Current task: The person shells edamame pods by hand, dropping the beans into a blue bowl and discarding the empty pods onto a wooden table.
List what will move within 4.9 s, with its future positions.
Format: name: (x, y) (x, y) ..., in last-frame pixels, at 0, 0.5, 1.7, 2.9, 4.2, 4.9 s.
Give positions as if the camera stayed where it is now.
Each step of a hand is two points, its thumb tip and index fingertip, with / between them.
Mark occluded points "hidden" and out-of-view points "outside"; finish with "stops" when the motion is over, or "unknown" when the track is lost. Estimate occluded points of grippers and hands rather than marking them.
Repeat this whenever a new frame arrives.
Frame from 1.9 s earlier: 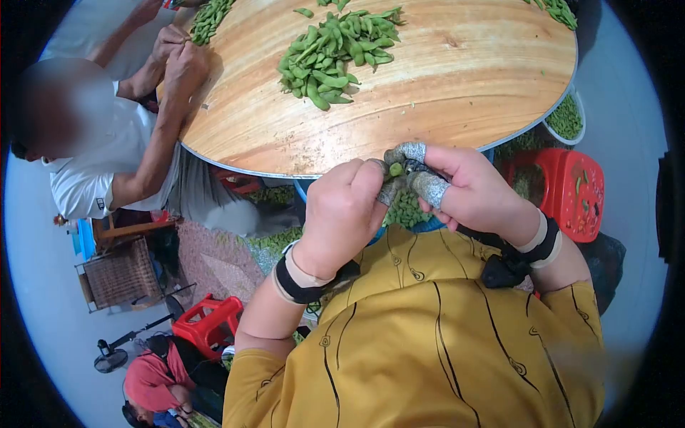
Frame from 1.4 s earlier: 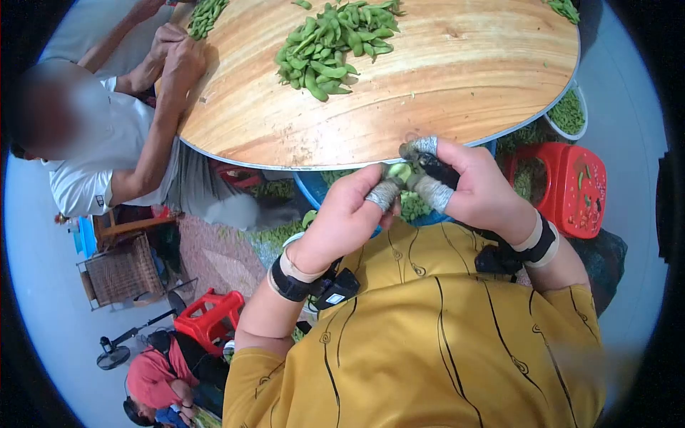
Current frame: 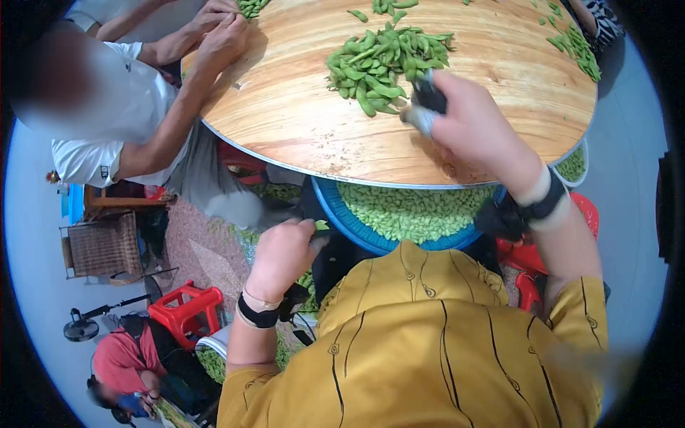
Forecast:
small black knife: (429, 95) (464, 115) (472, 187) (503, 193) (465, 218) (464, 222)
green edamame pod: hidden (427, 147) (455, 191) (442, 207) (428, 256) (425, 257)
left hand: (318, 239)/(305, 238) (398, 163)/(405, 135) (439, 210)/(452, 202) (435, 208)/(446, 204) (414, 251)/(429, 254) (409, 253)/(428, 250)
right hand: (414, 115)/(426, 100) (442, 140)/(441, 138) (473, 201)/(439, 186) (489, 197)/(486, 174) (451, 234)/(449, 217) (449, 244)/(446, 226)

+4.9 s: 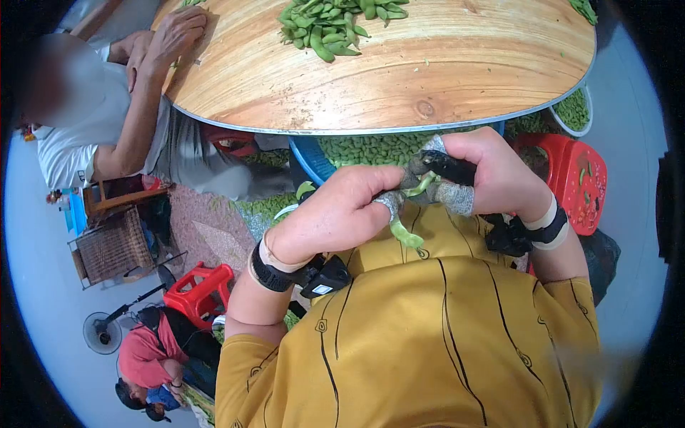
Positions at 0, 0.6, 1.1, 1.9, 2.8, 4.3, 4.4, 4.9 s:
small black knife: (447, 167) (439, 161) (436, 169) (416, 149) (381, 59) (444, 91) (442, 90) (425, 93)
green edamame pod: (405, 211) (381, 180) (405, 217) (366, 134) (312, 165) hidden hidden hidden
left hand: (384, 207)/(408, 202) (360, 190)/(385, 174) (376, 203)/(396, 202) (373, 159)/(374, 132) (299, 178)/(304, 160) (398, 111)/(409, 97) (398, 112)/(407, 97) (381, 112)/(383, 95)
right hand: (431, 194)/(426, 172) (419, 175)/(416, 154) (421, 192)/(421, 173) (408, 171)/(418, 155) (376, 77)/(380, 63) (443, 114)/(415, 88) (442, 114)/(411, 87) (429, 113)/(391, 86)

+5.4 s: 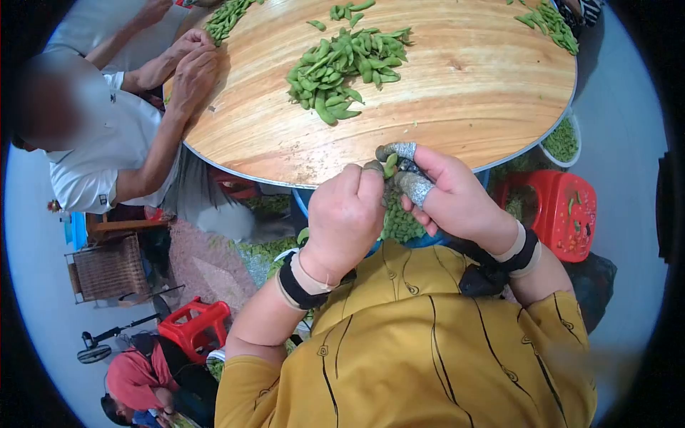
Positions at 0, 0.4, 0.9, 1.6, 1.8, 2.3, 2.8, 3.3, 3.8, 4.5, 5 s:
small black knife: (409, 167) (420, 182) (406, 196) (404, 221) (416, 220) (396, 218) (348, 106) (405, 161) (415, 176) (414, 193) (368, 222)
green edamame pod: (390, 166) (389, 186) (394, 214) (375, 227) (396, 256) hidden hidden hidden hidden hidden hidden
green edamame pod: (344, 113) (344, 113) (344, 113) (344, 113) (344, 113) (344, 113) (352, 132) (361, 153) (385, 171) (388, 196) (355, 223)
left hand: (365, 199)/(372, 180) (369, 179)/(386, 196) (376, 231)/(391, 225) (370, 240)/(374, 245) (382, 261)/(386, 269) (356, 248)/(358, 247) (322, 226)/(323, 212) (356, 170)/(372, 165) (379, 189)/(389, 188) (366, 204)/(384, 208) (343, 225)/(350, 238)
right hand: (409, 185)/(383, 170) (416, 192)/(392, 177) (408, 218)/(414, 198) (392, 240)/(394, 226) (399, 252)/(396, 242) (403, 232)/(399, 215) (357, 117)/(355, 104) (390, 174)/(385, 170) (419, 195)/(387, 169) (396, 210)/(384, 193) (378, 234)/(382, 219)

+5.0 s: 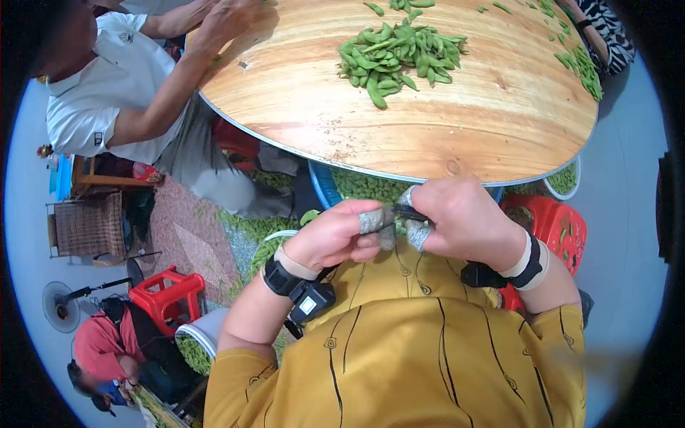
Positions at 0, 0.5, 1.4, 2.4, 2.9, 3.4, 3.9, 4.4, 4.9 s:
small black knife: (410, 213) (419, 190) (475, 157) (465, 166) (456, 173) (478, 191) (433, 229) (421, 216) (417, 220)
green edamame pod: (390, 213) (352, 210) hidden hidden hidden hidden hidden hidden hidden
green edamame pod: (374, 92) (374, 92) (431, 174) (434, 165) (429, 169) (426, 189) (412, 245) (391, 213) (395, 220)
left hand: (384, 212)/(386, 227) (338, 213)/(348, 222) (423, 173)/(436, 192) (416, 188)/(418, 173) (412, 187)/(411, 179) (418, 206)/(431, 209) (384, 260)/(408, 258) (378, 234)/(392, 215) (383, 242)/(394, 215)
right hand: (418, 227)/(425, 212) (423, 211)/(430, 195) (458, 170)/(444, 157) (464, 181)/(436, 160) (454, 188)/(431, 173) (455, 201)/(455, 172) (426, 249)/(430, 232) (416, 223)/(420, 210) (413, 238)/(417, 228)

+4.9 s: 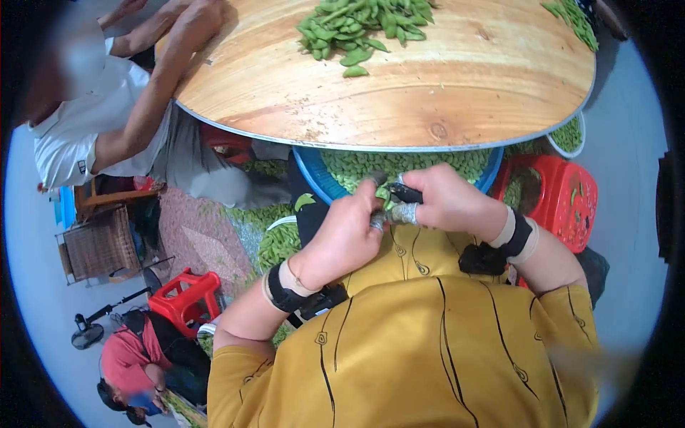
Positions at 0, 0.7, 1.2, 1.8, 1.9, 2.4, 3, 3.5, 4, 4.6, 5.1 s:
small black knife: (406, 194) (383, 86) (423, 111) (435, 121) (435, 123) (428, 143) (438, 148) (421, 154) (373, 41) (442, 126) (433, 126)
short green edamame pod: (355, 72) (355, 72) hidden hidden hidden (403, 141) (412, 150) (410, 169) hidden hidden hidden
short green edamame pod: hidden hidden hidden hidden hidden hidden hidden hidden hidden (392, 111) (407, 126)
left hand: (371, 220)/(380, 190) (298, 221)/(297, 208) (361, 163)/(377, 146) (389, 168)/(389, 160) (392, 173)/(400, 161) (380, 164)/(389, 148) (382, 152)/(410, 157) (397, 167)/(412, 175) (311, 225)/(304, 216) (391, 133)/(408, 120) (387, 151)/(403, 137)
right hand: (402, 213)/(408, 201) (392, 100)/(390, 89) (412, 138)/(412, 124) (426, 143)/(420, 143) (428, 146)/(418, 144) (433, 164)/(406, 142) (433, 162)/(405, 146) (424, 177)/(420, 156) (380, 50)/(382, 41) (422, 143)/(413, 108) (442, 150)/(410, 115)

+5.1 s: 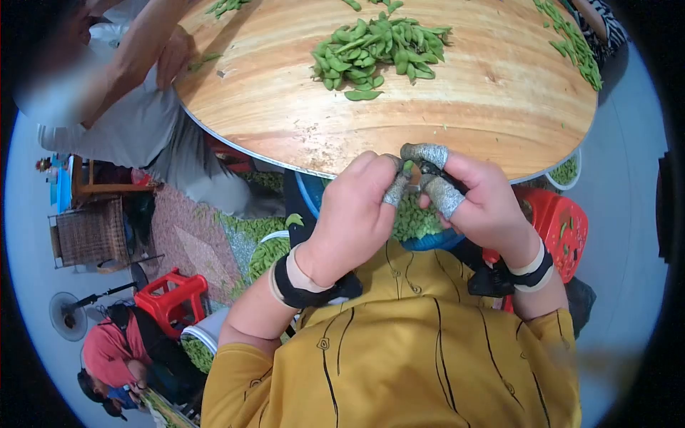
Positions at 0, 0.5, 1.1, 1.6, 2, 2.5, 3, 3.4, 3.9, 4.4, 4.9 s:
small black knife: (432, 170) (427, 186) (434, 208) (442, 180) (440, 184) (448, 146) (451, 132) (435, 161) (449, 159) (434, 184) (434, 196)
short green edamame pod: (408, 168) (405, 188) (405, 181) (420, 177) (412, 188) (419, 151) (398, 146) (379, 142) (396, 175) (407, 178) (409, 192)
left hand: (387, 189)/(403, 177) (398, 206)/(394, 210) (387, 189)/(407, 198) (388, 211)/(406, 188) (396, 217)/(416, 219) (408, 173)/(424, 175) (402, 160)/(417, 163) (379, 156)/(391, 137) (393, 199)/(404, 191) (391, 198)/(401, 196) (383, 189)/(415, 190)
right hand: (438, 193)/(412, 157) (429, 204)/(404, 191) (433, 230)/(404, 207) (430, 202)/(421, 189) (425, 200)/(421, 194) (429, 169)/(427, 165) (437, 149)/(436, 134) (407, 178)/(406, 162) (431, 174)/(420, 158) (436, 206)/(407, 178) (422, 202)/(403, 174)

